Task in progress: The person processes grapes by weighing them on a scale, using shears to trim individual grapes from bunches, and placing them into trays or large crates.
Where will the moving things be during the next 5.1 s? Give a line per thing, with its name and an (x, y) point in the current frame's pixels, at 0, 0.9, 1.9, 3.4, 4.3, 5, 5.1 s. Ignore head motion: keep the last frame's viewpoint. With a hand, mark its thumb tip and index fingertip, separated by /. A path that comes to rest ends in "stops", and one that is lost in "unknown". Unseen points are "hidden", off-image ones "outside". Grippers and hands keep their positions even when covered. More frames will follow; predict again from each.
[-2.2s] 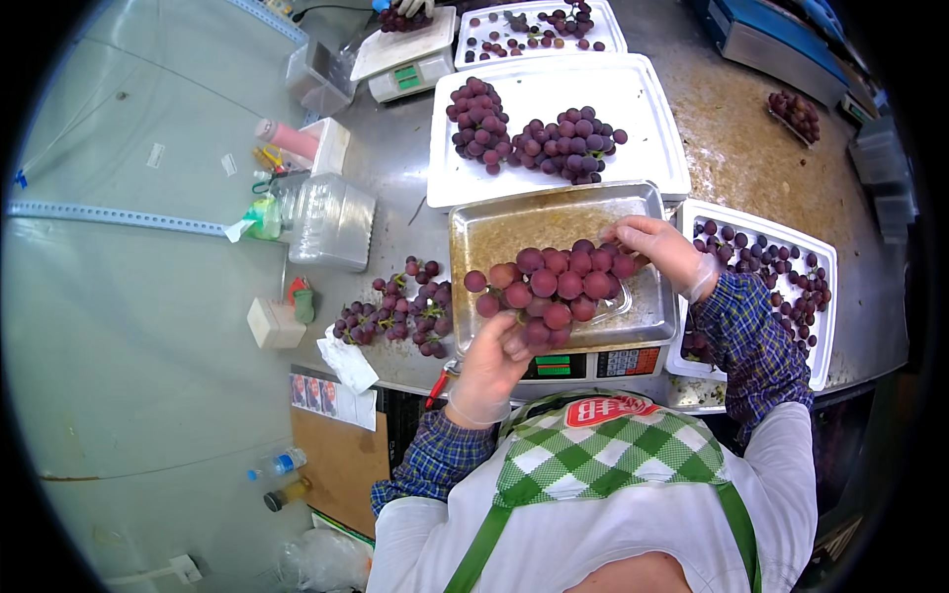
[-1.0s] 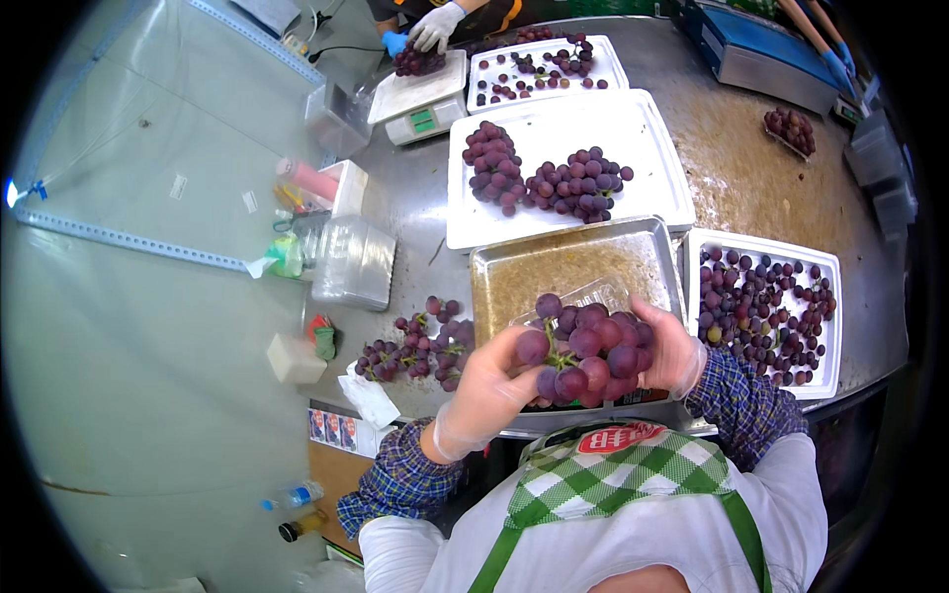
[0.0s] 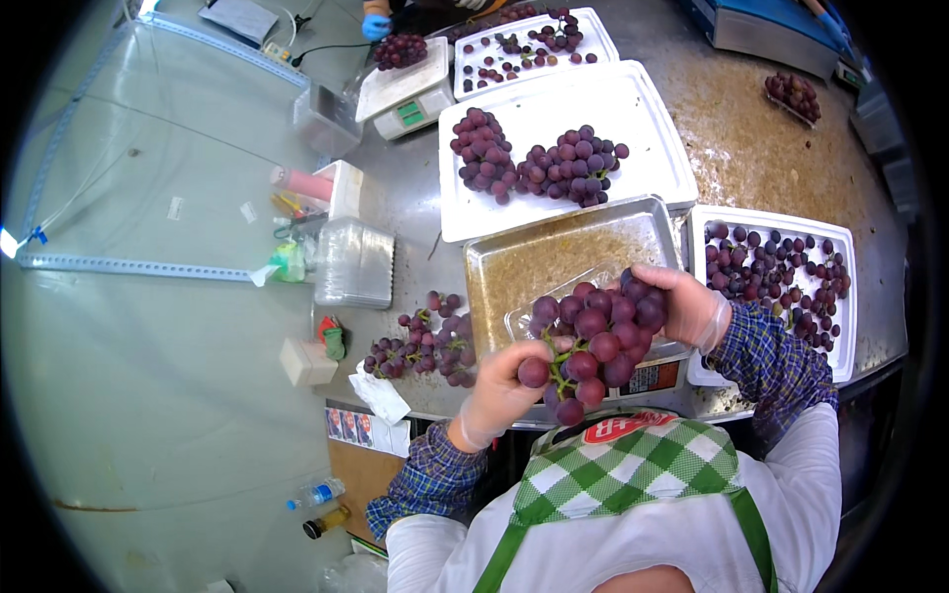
large red-purple grape bunch: (593, 341) (583, 334) (573, 318) (573, 324) (572, 311) (568, 299) (567, 298)
clear plastic punnet: (560, 304) (560, 304) (560, 304) (583, 306) (586, 307) (571, 313) (569, 313)
left hand: (551, 371)/(549, 357) (537, 353)/(536, 329) (532, 345)/(551, 331) (533, 352)/(550, 343) (537, 337)/(545, 331) (528, 329)/(540, 319) (524, 333)/(536, 321)
right hand: (636, 266)/(609, 290) (652, 250)/(619, 269) (639, 235)/(614, 250) (625, 278)/(614, 256) (632, 270)/(615, 251) (646, 264)/(624, 249) (645, 259)/(625, 243)

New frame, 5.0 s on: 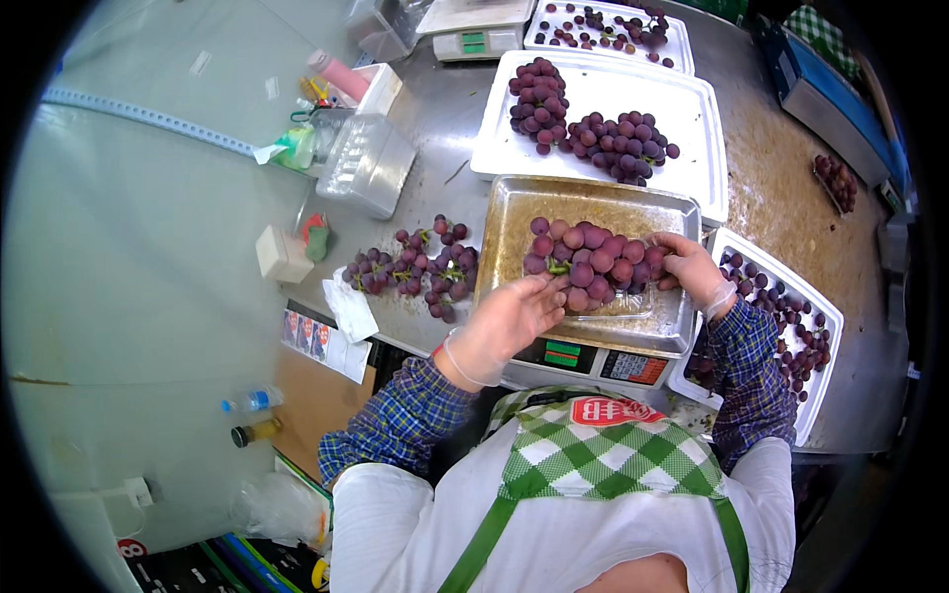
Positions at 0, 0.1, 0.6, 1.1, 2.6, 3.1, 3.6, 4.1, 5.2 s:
left hand: (540, 280)/(552, 275) (535, 282)/(548, 276) (517, 316)/(519, 305) (532, 293)/(533, 277) (534, 267)/(544, 249) (547, 270)/(556, 256) (545, 278)/(557, 261) (551, 279)/(561, 266) (543, 283)/(556, 266)
right hand: (665, 261)/(647, 241) (665, 257)/(650, 236) (687, 248)/(671, 221) (679, 254)/(673, 229) (637, 294)/(653, 252) (647, 282)/(658, 244) (666, 275)/(662, 241) (656, 269)/(654, 240) (651, 302)/(651, 265)

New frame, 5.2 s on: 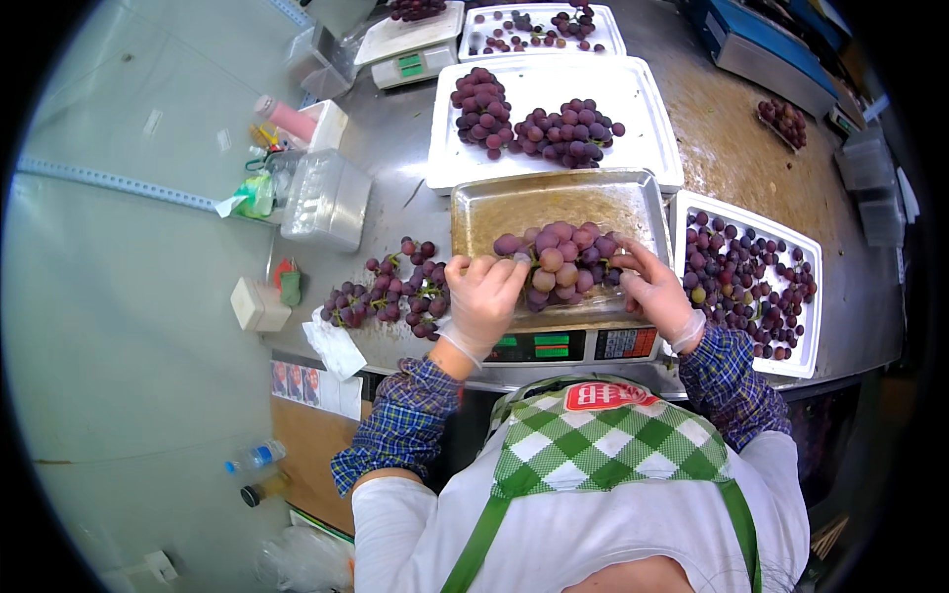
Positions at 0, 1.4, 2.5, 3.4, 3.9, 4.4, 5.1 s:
red-handled shears: (447, 375) (447, 375) (447, 375) (447, 375) (447, 375) (447, 375) (462, 351)
left hand: (515, 282)/(524, 262) (468, 354)/(466, 356) (458, 321)/(473, 316) (480, 297)/(490, 280) (480, 288)/(490, 274) (486, 286)/(491, 269) (484, 374)/(442, 344)
right hand: (625, 277)/(618, 242) (665, 273)/(657, 255) (648, 260)/(641, 243) (634, 263)/(627, 244) (634, 255)/(629, 236) (633, 252)/(626, 238) (637, 261)/(635, 253)

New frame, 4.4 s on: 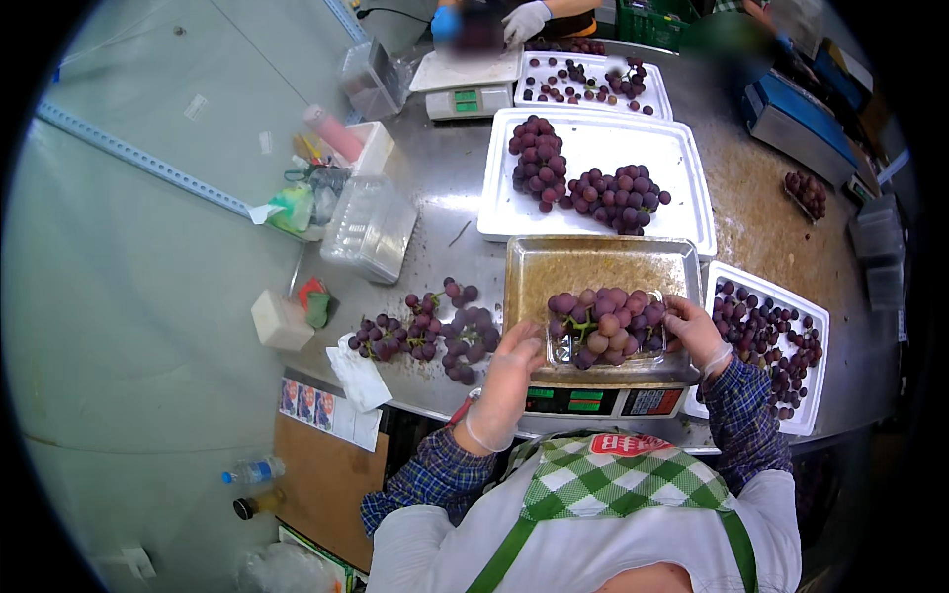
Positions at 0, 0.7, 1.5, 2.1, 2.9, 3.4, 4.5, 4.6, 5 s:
red-handled shears: (467, 405) (489, 396) (542, 430) (546, 384) (557, 358) (565, 363) (472, 441) (465, 449) (451, 480)
left hand: (534, 340)/(535, 322) (509, 419)/(471, 387) (552, 441)/(564, 446) (551, 390)/(582, 411) (569, 367)/(600, 389) (578, 375)/(599, 394) (477, 456)/(503, 442) (476, 462)/(500, 447) (467, 482)/(492, 467)
right hand: (665, 316)/(659, 301) (669, 325)/(666, 316) (582, 257)/(568, 249) (540, 288)/(533, 289) (542, 324)/(539, 331) (549, 329)/(546, 339) (570, 328)/(558, 300) (572, 327)/(558, 299) (557, 309)/(552, 301)

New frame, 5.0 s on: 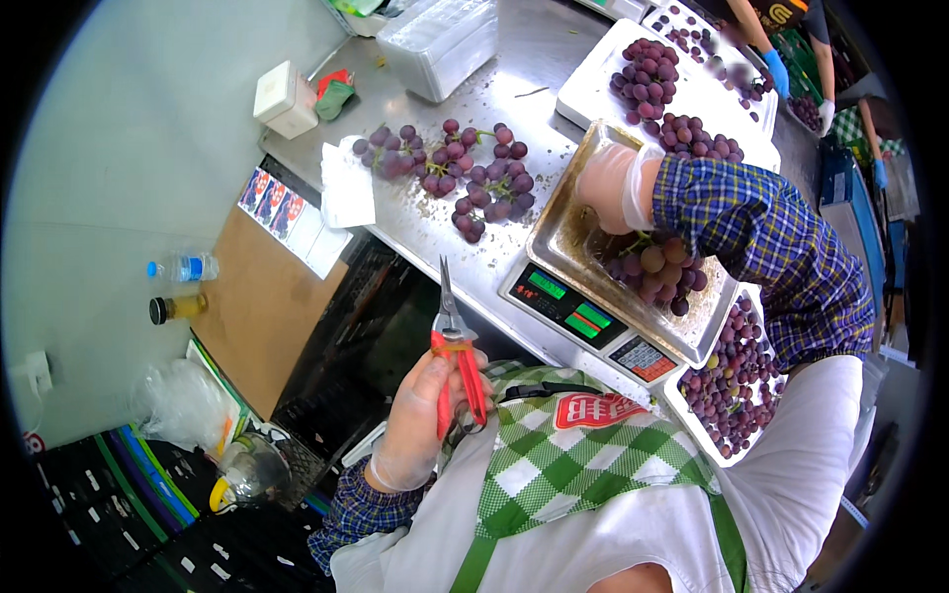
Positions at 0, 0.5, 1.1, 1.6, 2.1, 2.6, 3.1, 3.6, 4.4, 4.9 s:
red-handled shears: (452, 342) (441, 341) (476, 286) (499, 270) (542, 258) (542, 258) (532, 281) (586, 386) (788, 399) (793, 390)
left hand: (441, 355)/(473, 347) (454, 354)/(435, 322) (476, 296)/(465, 262) (483, 281)/(480, 249) (510, 260)/(518, 237) (483, 271)/(476, 242) (480, 299)/(477, 239) (452, 369)/(458, 340) (634, 323)/(605, 325) (636, 321)/(607, 320)
right hand: (613, 212)/(610, 202) (594, 192)/(578, 188) (653, 335)/(628, 319) (703, 397)/(709, 379) (726, 335)/(722, 327) (681, 316)/(694, 313) (682, 320)/(696, 313) (675, 313)/(689, 302) (679, 321)/(690, 312) (666, 307)/(682, 298)

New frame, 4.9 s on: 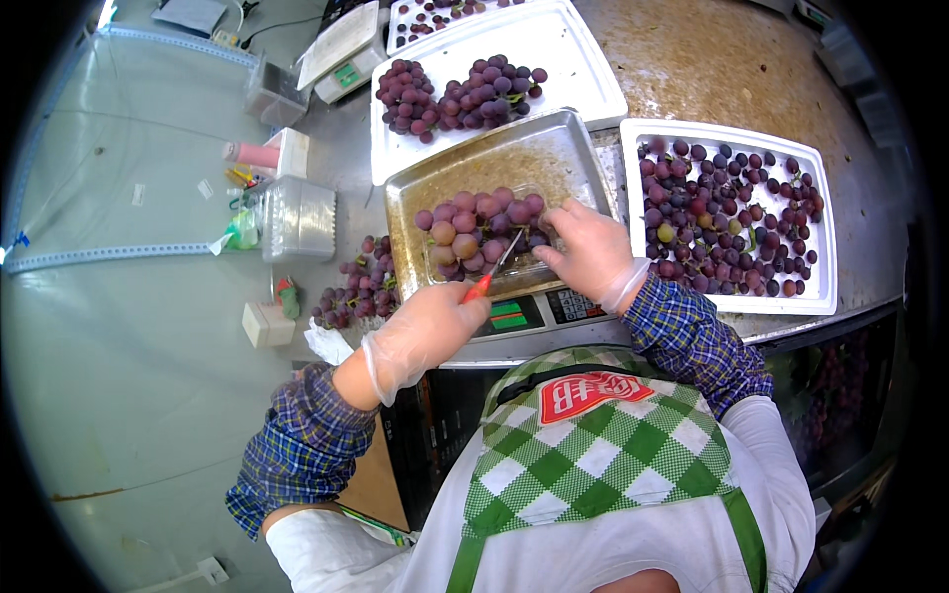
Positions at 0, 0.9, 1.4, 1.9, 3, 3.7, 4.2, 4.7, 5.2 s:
red-handled shears: (486, 280) (484, 263) (461, 286) (477, 390) (459, 423) (465, 404) (386, 440) (326, 417) (284, 361)
single dark purple grape: (538, 240) (539, 240) (558, 239) hidden hidden hidden hidden hidden hidden
left hand: (485, 304)/(475, 319) (489, 296)/(477, 303) (486, 313)/(480, 318) (548, 394)/(545, 355) (527, 416)/(522, 379) (530, 403)/(524, 367) (489, 426)/(482, 388) (418, 403)/(414, 386) (377, 345)/(394, 336)
right hand: (542, 252)/(552, 229) (541, 254)/(549, 230) (563, 250)/(569, 231) (748, 220)/(751, 212) (726, 231)/(729, 230) (728, 204)/(723, 190) (732, 178)/(715, 154) (732, 99)/(720, 78) (404, 117)/(401, 111)

